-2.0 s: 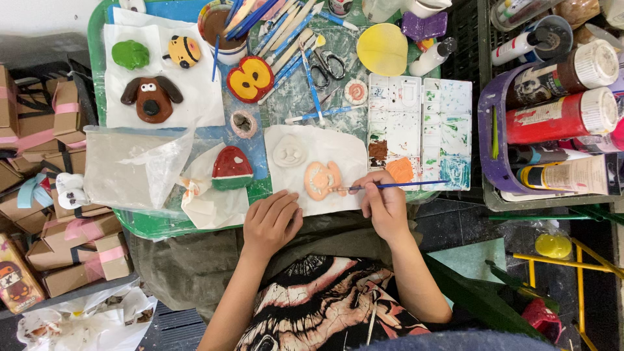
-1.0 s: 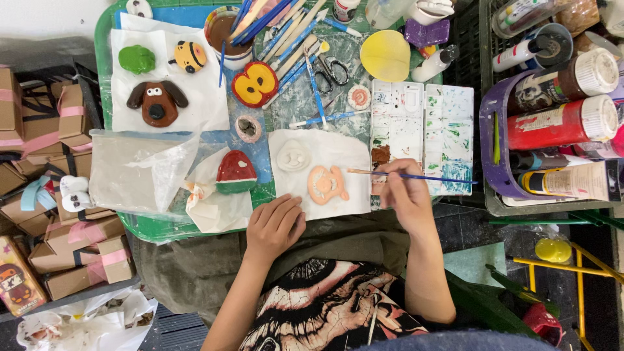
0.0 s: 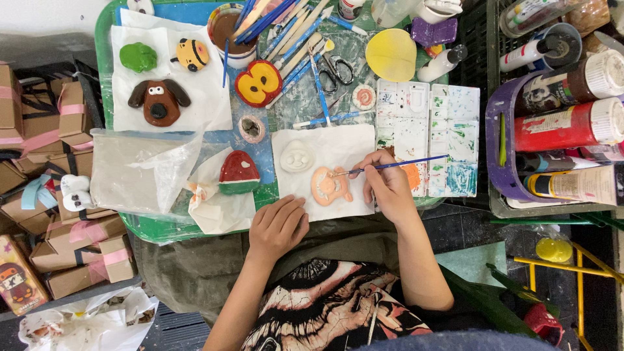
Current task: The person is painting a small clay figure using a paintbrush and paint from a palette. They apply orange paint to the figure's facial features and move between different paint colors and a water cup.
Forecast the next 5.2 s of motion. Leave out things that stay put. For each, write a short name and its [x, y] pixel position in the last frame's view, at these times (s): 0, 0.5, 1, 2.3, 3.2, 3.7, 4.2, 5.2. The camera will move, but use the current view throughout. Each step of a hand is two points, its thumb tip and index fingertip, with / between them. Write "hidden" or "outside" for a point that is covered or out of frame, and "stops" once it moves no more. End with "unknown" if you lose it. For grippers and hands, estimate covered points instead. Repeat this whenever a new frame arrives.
blue paintbrush with wider tip: [390, 165] [393, 162] [414, 169] outside hidden hidden hidden hidden
thin blue detail paintbrush: [225, 63] [225, 63] [225, 63] hidden [174, 45] [286, 21] [332, 17] [315, 23]
left hand: [303, 210]/[300, 209] [303, 209]/[301, 208] [303, 209]/[300, 209] [235, 160]/[199, 127] [98, 70]/[113, 57] [168, 176]/[144, 154] [194, 243]/[174, 231] [207, 229]/[192, 216]
right hand: [368, 165]/[363, 167] [369, 167]/[364, 167] [397, 165]/[393, 163] [244, 29]/[251, 13] [233, 56]/[235, 23] [252, 36]/[255, 31] [296, 26]/[295, 25] [277, 28]/[281, 31]

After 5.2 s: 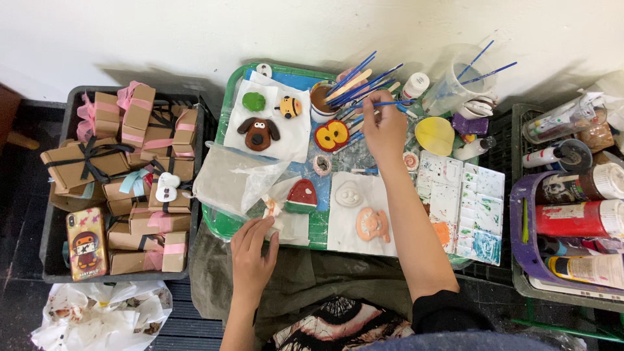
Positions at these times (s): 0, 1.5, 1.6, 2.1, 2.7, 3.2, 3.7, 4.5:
thin blue detail paintbrush: [384, 104] [356, 66] [360, 74] [312, 238] [331, 229] [332, 224] [321, 221] [326, 237]
right hand: [366, 101]/[367, 103] [345, 65]/[350, 65] [347, 73]/[348, 74] [300, 236]/[306, 232] [316, 225]/[322, 230] [321, 219]/[331, 229] [310, 216]/[325, 226] [313, 234]/[321, 236]

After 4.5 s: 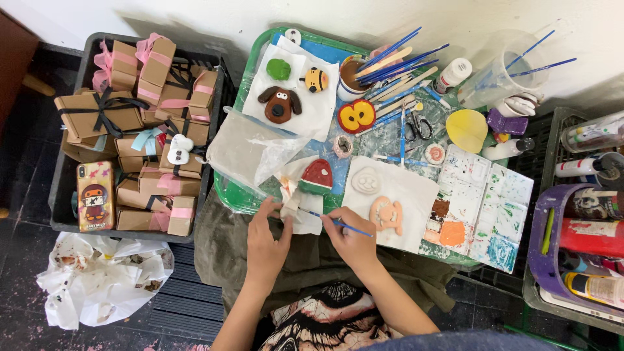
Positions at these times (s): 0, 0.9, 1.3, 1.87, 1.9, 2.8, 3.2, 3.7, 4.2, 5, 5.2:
thin blue detail paintbrush: [337, 222] [487, 246] [504, 263] [498, 259] [498, 259] [485, 249] [480, 244] [480, 259] [474, 268] [458, 264] [454, 251]
left hand: [289, 218]/[271, 198] [279, 216]/[272, 197] [352, 224]/[356, 214] [363, 200]/[369, 191] [363, 200]/[369, 191] stops
right hand: [324, 217]/[332, 221] [473, 234]/[473, 231] [486, 247]/[483, 250] [472, 243]/[470, 247] [472, 243]/[469, 247] [464, 237]/[461, 241] [460, 235]/[456, 240] [455, 243]/[455, 244] [455, 249]/[452, 247] [432, 243]/[431, 240] [431, 232]/[428, 231]

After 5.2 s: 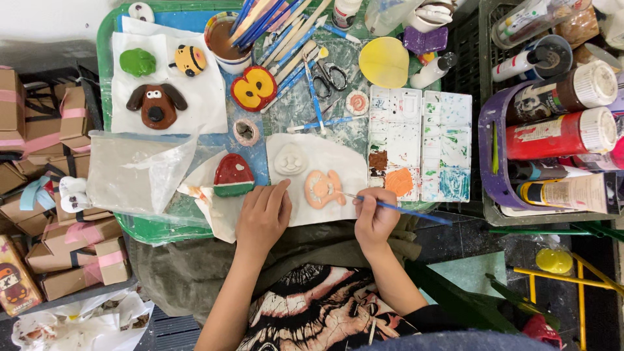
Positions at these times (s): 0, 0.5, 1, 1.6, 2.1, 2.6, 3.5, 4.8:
thin blue detail paintbrush: [396, 208] [389, 186] [389, 187] [387, 185] [389, 186] [389, 185] [404, 192] [469, 204]
left hand: [284, 193]/[286, 180] [283, 194]/[286, 180] [282, 194]/[286, 179] [283, 193]/[286, 179] [283, 193]/[286, 179] [283, 193]/[286, 180] [293, 198]/[290, 182] [315, 206]/[313, 170]
right hand: [369, 195]/[367, 193] [361, 182]/[361, 184] [360, 182]/[361, 184] [356, 182]/[358, 184] [358, 181]/[360, 183] [361, 179]/[363, 182] [374, 184]/[373, 185] [477, 199]/[477, 205]

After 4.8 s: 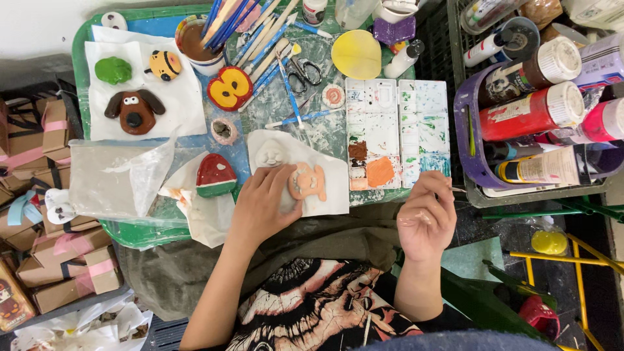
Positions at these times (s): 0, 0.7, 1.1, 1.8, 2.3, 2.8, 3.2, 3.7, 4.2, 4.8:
thin blue detail paintbrush: [444, 187] [345, 196] [259, 192] [250, 206] [238, 214] [388, 194] [373, 193] [374, 195] [372, 193] [378, 192]
left hand: [297, 201]/[292, 166] [267, 232]/[247, 215] [222, 246]/[188, 237] [225, 242]/[205, 227] [220, 244]/[208, 234] [224, 253]/[220, 235] [280, 204]/[278, 190] stops
right hand: [451, 182]/[451, 187] [343, 195]/[335, 202] [255, 190]/[250, 198] [231, 206]/[224, 212] [234, 208]/[226, 219] [354, 190]/[356, 189] [350, 188]/[348, 188] [351, 189]/[347, 187] [349, 186]/[347, 185] [356, 184]/[354, 182]

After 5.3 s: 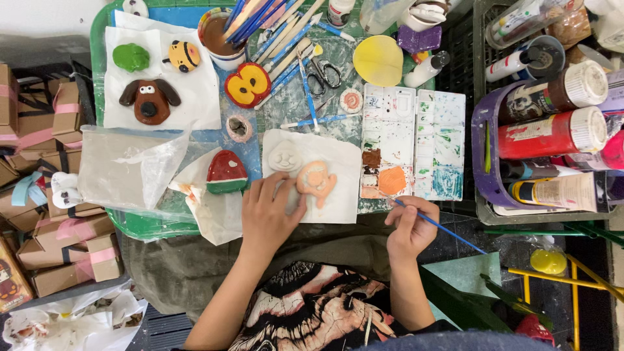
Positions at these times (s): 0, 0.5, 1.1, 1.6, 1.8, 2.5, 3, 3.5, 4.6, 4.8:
thin blue detail paintbrush: [433, 222] [388, 203] [384, 170] [378, 167] [378, 166] [385, 178] [430, 190] [430, 197] [431, 211] [430, 209]
right hand: [411, 207]/[410, 202] [365, 192]/[365, 187] [356, 167]/[355, 168] [352, 167]/[352, 168] [350, 165]/[351, 165] [357, 173]/[357, 173] [399, 179]/[399, 179] [402, 188]/[403, 188] [401, 196]/[401, 194] [401, 195]/[401, 194]

